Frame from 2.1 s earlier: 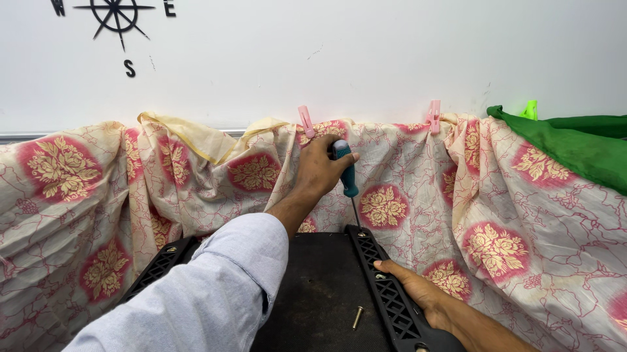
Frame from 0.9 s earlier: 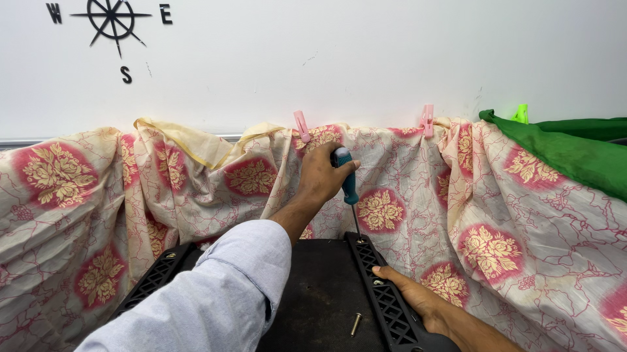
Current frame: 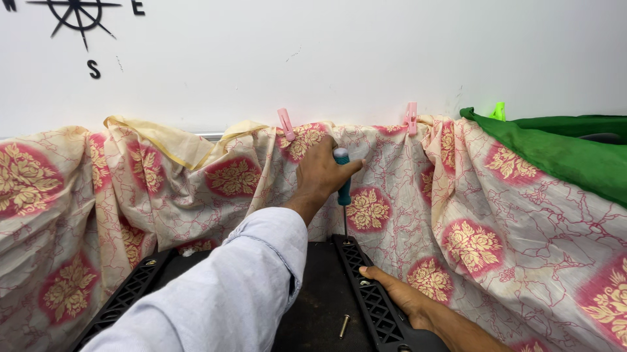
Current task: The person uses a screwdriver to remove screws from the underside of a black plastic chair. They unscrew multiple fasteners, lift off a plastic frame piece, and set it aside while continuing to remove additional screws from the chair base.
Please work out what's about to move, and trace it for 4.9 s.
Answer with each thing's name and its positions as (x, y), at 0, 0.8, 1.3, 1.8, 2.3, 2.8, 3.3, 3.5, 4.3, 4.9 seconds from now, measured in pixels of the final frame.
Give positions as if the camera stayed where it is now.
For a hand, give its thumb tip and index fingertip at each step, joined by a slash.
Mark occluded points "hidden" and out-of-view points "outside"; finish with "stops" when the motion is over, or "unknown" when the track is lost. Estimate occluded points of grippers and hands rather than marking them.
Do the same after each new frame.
teal-handled screwdriver: (344, 194) (336, 195) (349, 194) (344, 195) (343, 196) (340, 195) (339, 197) (336, 200) (328, 208) (320, 209)
black plastic armrest frame: (374, 301) (374, 302) (374, 303) (375, 304) (377, 304) (376, 303) (377, 305) (375, 305) (353, 310) (353, 310)
long brass screw: (347, 242) (346, 245) (348, 246) (348, 247) (349, 247) (349, 247) (350, 249) (349, 251) (341, 251) (337, 252)
left hand: (355, 165)/(336, 153) (356, 164)/(322, 157) (358, 162)/(355, 147) (360, 165)/(335, 148) (357, 159)/(347, 153) (363, 154)/(340, 157) (350, 164)/(337, 158) (345, 168)/(333, 163) (334, 185)/(325, 175) (324, 187)/(315, 178)
right hand: (364, 268)/(361, 298) (363, 271)/(364, 300) (364, 271)/(362, 300) (365, 272)/(363, 302) (366, 272)/(365, 301) (366, 273)/(367, 303) (369, 268)/(361, 299) (376, 267)/(358, 289) (378, 312)/(372, 307) outside/(390, 341)

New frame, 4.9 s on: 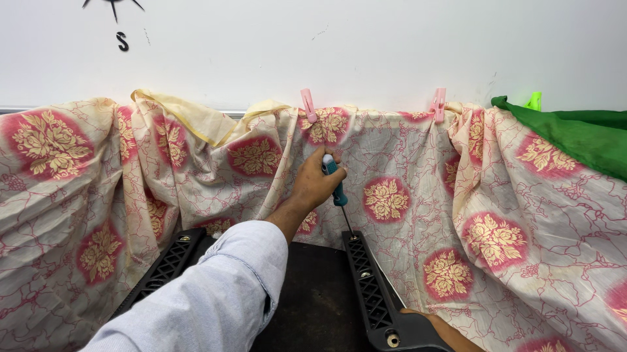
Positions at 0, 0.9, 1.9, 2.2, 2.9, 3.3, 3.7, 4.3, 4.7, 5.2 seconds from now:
teal-handled screwdriver: (339, 194) (304, 220) (321, 287) (323, 285) (310, 290) (310, 296) (311, 300) (324, 284) (345, 266) (383, 311)
black plastic armrest frame: (373, 295) (373, 295) (339, 306) (335, 302) (331, 302) (333, 295) (330, 296) (338, 308) (341, 314) (337, 317)
long brass screw: hidden (383, 261) (360, 255) (353, 253) (345, 247) hidden hidden hidden hidden hidden
long brass screw: (354, 238) (327, 254) stops
left hand: (344, 171)/(335, 162) (300, 183)/(292, 187) (333, 250)/(330, 256) (333, 246)/(331, 255) (327, 245)/(325, 258) (326, 246)/(321, 259) (325, 248)/(322, 261) (314, 238)/(320, 248) (320, 226)/(327, 239) (357, 286)/(334, 283)
right hand: (407, 343)/(399, 328) (378, 249)/(376, 254) (340, 277)/(351, 289) (343, 264)/(344, 259) (332, 258)/(345, 252) (331, 257)/(335, 266) (328, 258)/(327, 265) (368, 277)/(358, 274) (353, 280)/(353, 297) (399, 327)/(392, 336)

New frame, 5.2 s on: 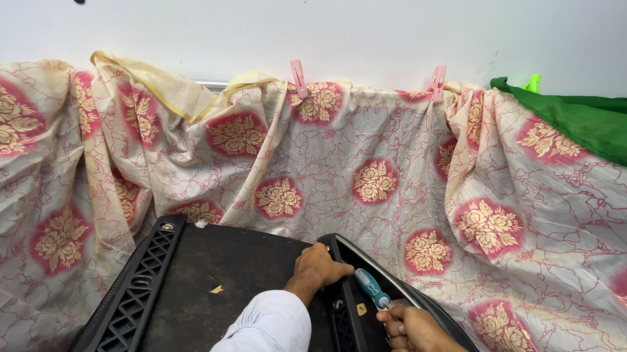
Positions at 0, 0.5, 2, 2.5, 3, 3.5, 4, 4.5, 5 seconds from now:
teal-handled screwdriver: (376, 293) (364, 278) (377, 290) (377, 287) (371, 286) (376, 295) (365, 280) (359, 282) (378, 293)
left hand: (354, 270)/(328, 266) (350, 271)/(328, 266) (349, 270)/(328, 259) (349, 270)/(328, 256) (347, 269)/(322, 253) (348, 270)/(324, 254) (350, 268)/(323, 247) stops
right hand: (392, 308)/(385, 317) (376, 293)/(379, 304) (381, 306)/(388, 310) (381, 303)/(391, 305) (378, 306)/(392, 313) (379, 308)/(390, 321) (372, 294)/(389, 308) (370, 300)/(389, 313) (388, 309)/(383, 317)

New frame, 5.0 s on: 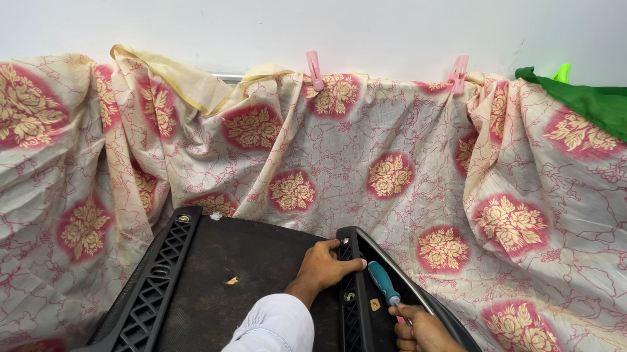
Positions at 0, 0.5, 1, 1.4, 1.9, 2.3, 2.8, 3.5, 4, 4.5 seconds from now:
teal-handled screwdriver: (389, 291) (398, 296) (411, 257) (422, 223) (450, 180) (470, 136) (418, 118) (383, 251) (413, 302) (367, 227)
black plastic armrest frame: (353, 301) (358, 299) (385, 266) (403, 263) (427, 224) (424, 198) (415, 193) (377, 252) (313, 278) (319, 280)
long brass screw: (345, 241) (343, 230) (360, 176) (368, 173) hidden hidden hidden (383, 206) (353, 263) hidden
left hand: (362, 266)/(335, 245) (364, 235)/(359, 241) (382, 176)/(372, 180) (388, 171)/(381, 175) (412, 124)/(398, 141) (444, 62)/(402, 60) (434, 50)/(394, 47) (372, 185)/(351, 172) (296, 260)/(301, 227) (305, 227)/(306, 220)
right hand: (399, 308)/(394, 315) (407, 309)/(409, 327) (426, 273)/(421, 298) (382, 302)/(422, 263) (442, 251)/(468, 231) (454, 199)/(469, 177) (443, 181)/(452, 183) (405, 262)/(403, 286) (395, 292)/(393, 297) (385, 251)/(390, 225)

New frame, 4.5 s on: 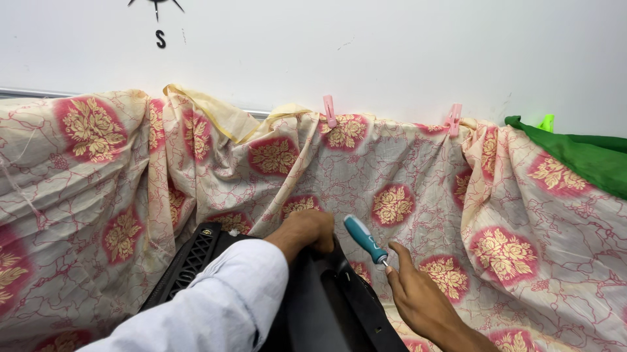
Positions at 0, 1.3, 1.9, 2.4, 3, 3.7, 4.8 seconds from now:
teal-handled screwdriver: (372, 248) (400, 288) (394, 293) (370, 275) (366, 269) (399, 292) (379, 282)
black plastic armrest frame: (328, 298) (325, 292) (307, 299) (300, 303) (305, 302) (317, 300) (320, 346)
left hand: (317, 248)/(318, 242) (309, 263)/(308, 242) (275, 277)/(285, 259) (283, 270)/(274, 249) (288, 269)/(274, 252) (294, 271)/(281, 252) (371, 301)/(372, 295)
right hand: (389, 270)/(394, 248) (409, 306)/(408, 303) (400, 309)/(398, 300) (364, 300)/(363, 291) (356, 296)/(353, 274) (392, 308)/(395, 318) (378, 295)/(382, 313)

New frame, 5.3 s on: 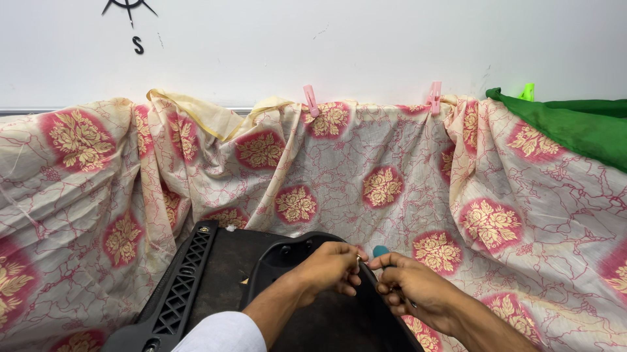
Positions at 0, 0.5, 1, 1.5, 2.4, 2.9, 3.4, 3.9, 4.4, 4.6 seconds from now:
teal-handled screwdriver: (381, 254) (396, 222) (396, 235) (431, 251) outside outside outside outside outside outside
black chair seat: (299, 323) (299, 323) (299, 323) (299, 323) (299, 323) (299, 323) (299, 323) (299, 323) outside outside
long brass screw: hidden (375, 283) (352, 287) hidden hidden hidden hidden hidden hidden hidden
long brass screw: (361, 256) (381, 264) hidden hidden hidden hidden hidden hidden hidden hidden
left hand: (358, 253)/(365, 262) (351, 241)/(391, 268) (347, 255)/(361, 267) (343, 282)/(342, 262) (267, 351)/outside outside outside outside outside outside
right hand: (380, 276)/(372, 273) (379, 251)/(365, 252) (386, 273)/(378, 228) (412, 262)/(436, 211) outside outside outside outside outside outside

